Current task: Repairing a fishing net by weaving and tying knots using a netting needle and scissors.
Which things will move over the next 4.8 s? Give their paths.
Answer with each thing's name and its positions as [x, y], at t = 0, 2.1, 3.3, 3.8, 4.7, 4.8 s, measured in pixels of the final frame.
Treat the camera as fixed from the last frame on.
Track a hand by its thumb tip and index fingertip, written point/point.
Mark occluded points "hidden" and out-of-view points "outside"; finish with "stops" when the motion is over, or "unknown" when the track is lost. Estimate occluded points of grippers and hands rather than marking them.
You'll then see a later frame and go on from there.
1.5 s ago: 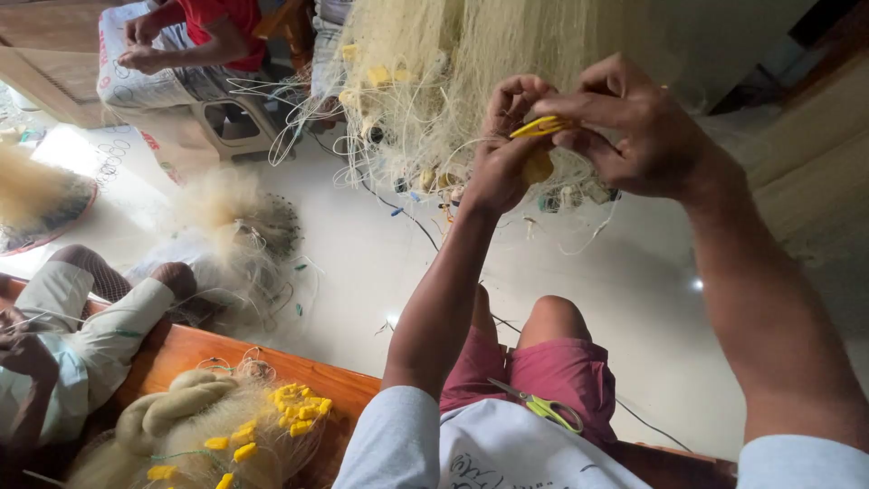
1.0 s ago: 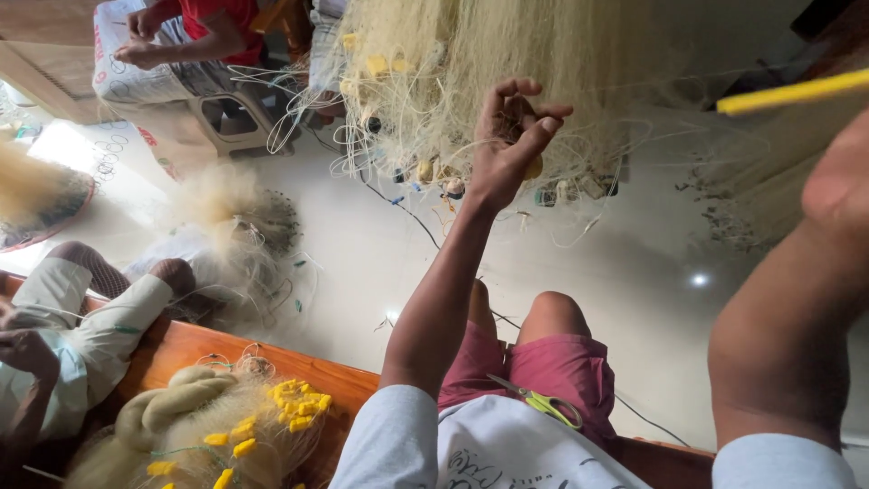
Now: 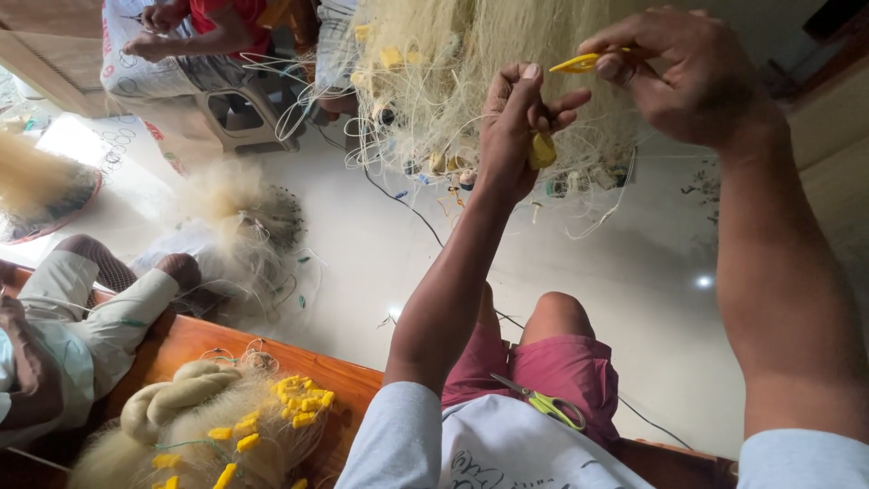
yellow netting needle: [597, 60] hidden [627, 80] [585, 92] hidden hidden
yellow net float: [542, 151] [566, 165] [560, 157] [567, 161] [555, 151] [557, 152]
left hand: [528, 74]/[534, 75] [584, 112]/[574, 80] [543, 94]/[545, 95] [544, 98]/[578, 79] [559, 96]/[531, 104] [559, 97]/[529, 100]
right hand: [598, 67]/[592, 44] outside/[654, 42] [619, 74]/[625, 64] [581, 101]/[585, 90] unknown

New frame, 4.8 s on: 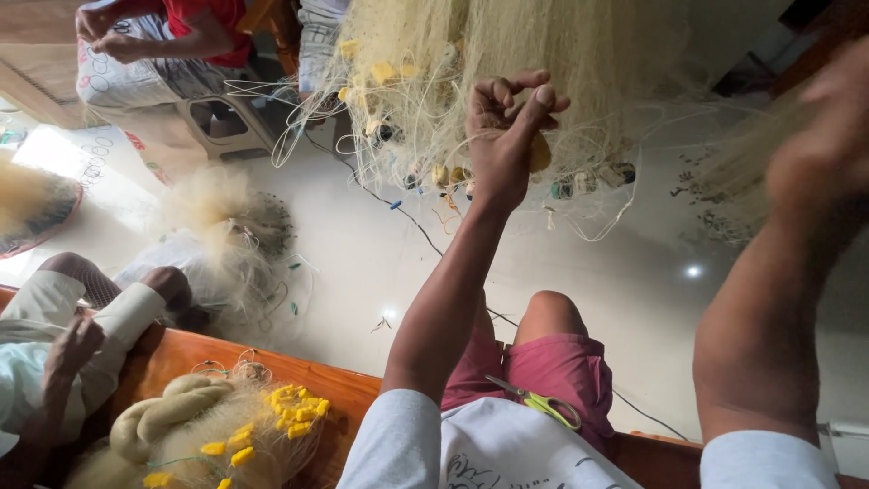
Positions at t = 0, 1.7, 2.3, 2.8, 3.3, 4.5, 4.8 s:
yellow netting needle: hidden hidden [667, 186] [588, 70] [575, 68] [620, 215] [635, 197]
yellow net float: [539, 153] [551, 158] hidden hidden [560, 141] [550, 154] [544, 153]
left hand: [539, 100]/[509, 103] [552, 102]/[532, 101] [571, 97]/[514, 95] [587, 100]/[537, 86] [528, 74]/[524, 80] [531, 93]/[519, 101] [532, 94]/[506, 104]

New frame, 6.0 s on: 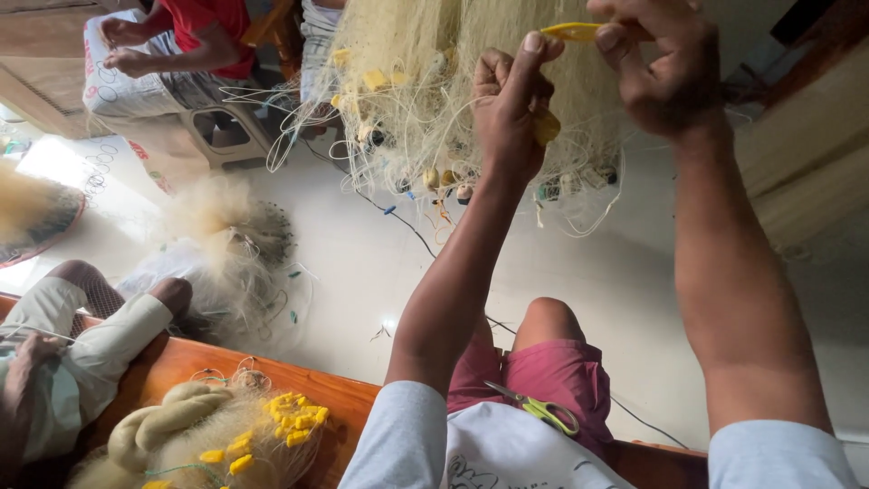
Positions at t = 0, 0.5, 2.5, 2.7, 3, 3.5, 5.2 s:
yellow netting needle: [584, 31] hidden [594, 51] [593, 68] [582, 79] [781, 90] hidden
yellow net float: [546, 126] [551, 127] [516, 155] [517, 154] [516, 157] hidden [531, 162]
left hand: [525, 51]/[506, 77] [550, 67]/[515, 78] [521, 90]/[515, 82] [522, 86]/[518, 78] [515, 82]/[516, 78] [550, 111]/[512, 102] [540, 109]/[508, 104]

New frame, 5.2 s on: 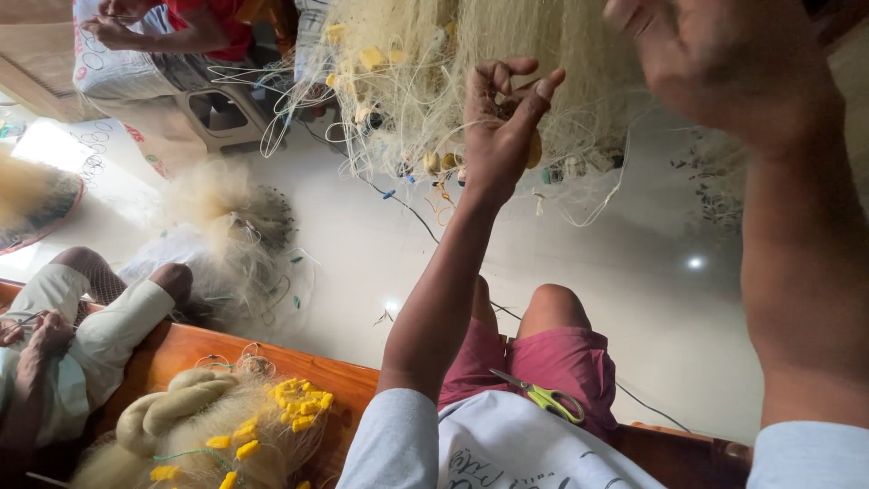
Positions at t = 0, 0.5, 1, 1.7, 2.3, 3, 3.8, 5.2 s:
yellow netting needle: hidden [647, 86] [637, 48] outside [704, 98] [731, 208] [617, 234] [623, 229]
yellow net float: [534, 149] [538, 150] [541, 153] [544, 155] [549, 144] [565, 136] [533, 159] [510, 167]
left hand: [543, 94]/[510, 90] [548, 97]/[511, 89] [552, 99]/[520, 91] [557, 100]/[518, 100] [554, 85]/[564, 79] [564, 84]/[563, 74] [530, 112]/[514, 116] [439, 106]/[510, 118]
right hand: outside/[640, 3] outside/[565, 17] outside outside [650, 110]/[641, 106] [791, 166]/[799, 133] [600, 245]/[623, 190] [581, 232]/[597, 197]

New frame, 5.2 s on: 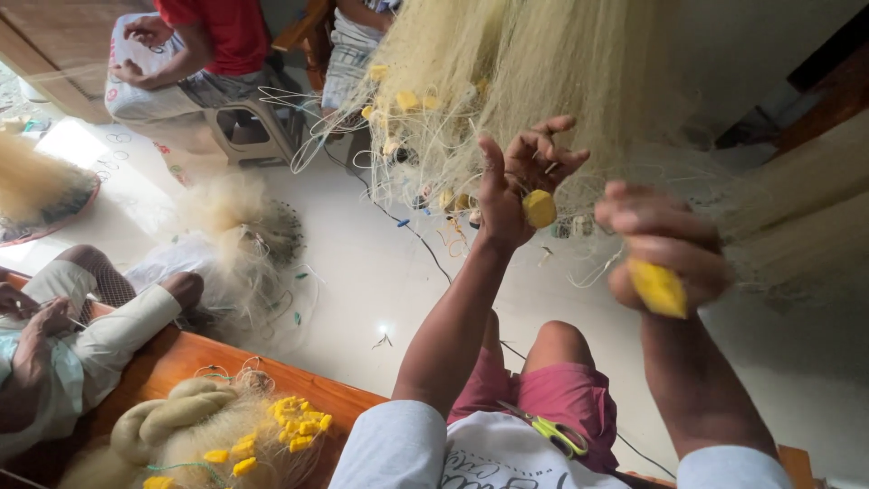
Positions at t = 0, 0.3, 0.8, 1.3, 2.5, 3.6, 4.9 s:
yellow netting needle: [657, 287] [622, 212] [803, 335] [694, 169] [824, 212] [611, 128] [594, 334]
yellow net float: [539, 208] [543, 211] [538, 207] [554, 210] [552, 212] [560, 216] [554, 209]
left hand: [475, 142]/[544, 161] [548, 159]/[543, 154] [545, 162]/[529, 153] [545, 154]/[535, 153] [542, 157]/[533, 152] [579, 189]/[536, 149] [535, 147]/[533, 153]
right hand: [614, 285]/[632, 252] [607, 235]/[608, 226] [801, 360]/[784, 366] [716, 176]/[670, 156] outside/[831, 211] [628, 135]/[634, 120] [573, 325]/[563, 307]

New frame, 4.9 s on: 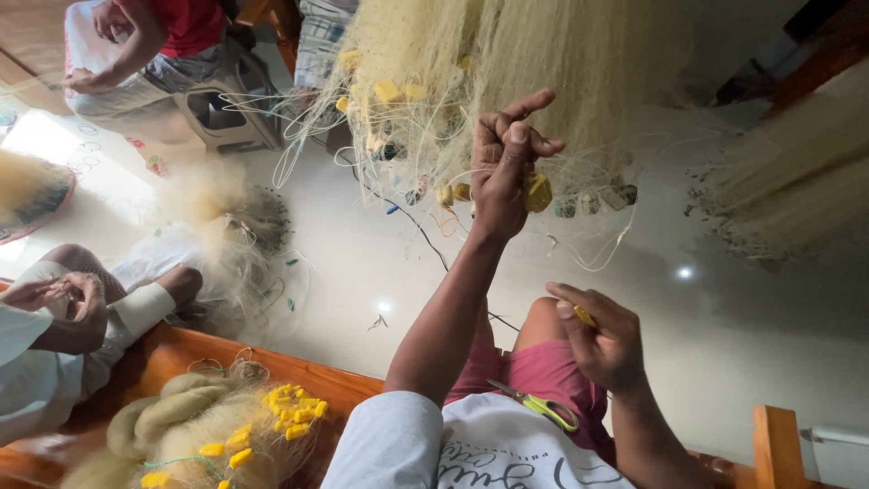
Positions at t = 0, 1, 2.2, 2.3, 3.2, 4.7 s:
yellow netting needle: [584, 316] [624, 370] outside outside [678, 350] [717, 65]
yellow net float: [538, 192] hidden [576, 129] [570, 130] [542, 179] [565, 152]
left hand: [515, 126]/[513, 133] [589, 129]/[543, 143] [590, 59]/[552, 80] [586, 68]/[542, 77] [535, 118]/[515, 125] [523, 88]/[516, 91]
right hand: [563, 309]/[552, 291] [584, 336]/[560, 325] outside outside [620, 331]/[617, 318] [757, 45]/[765, 37]

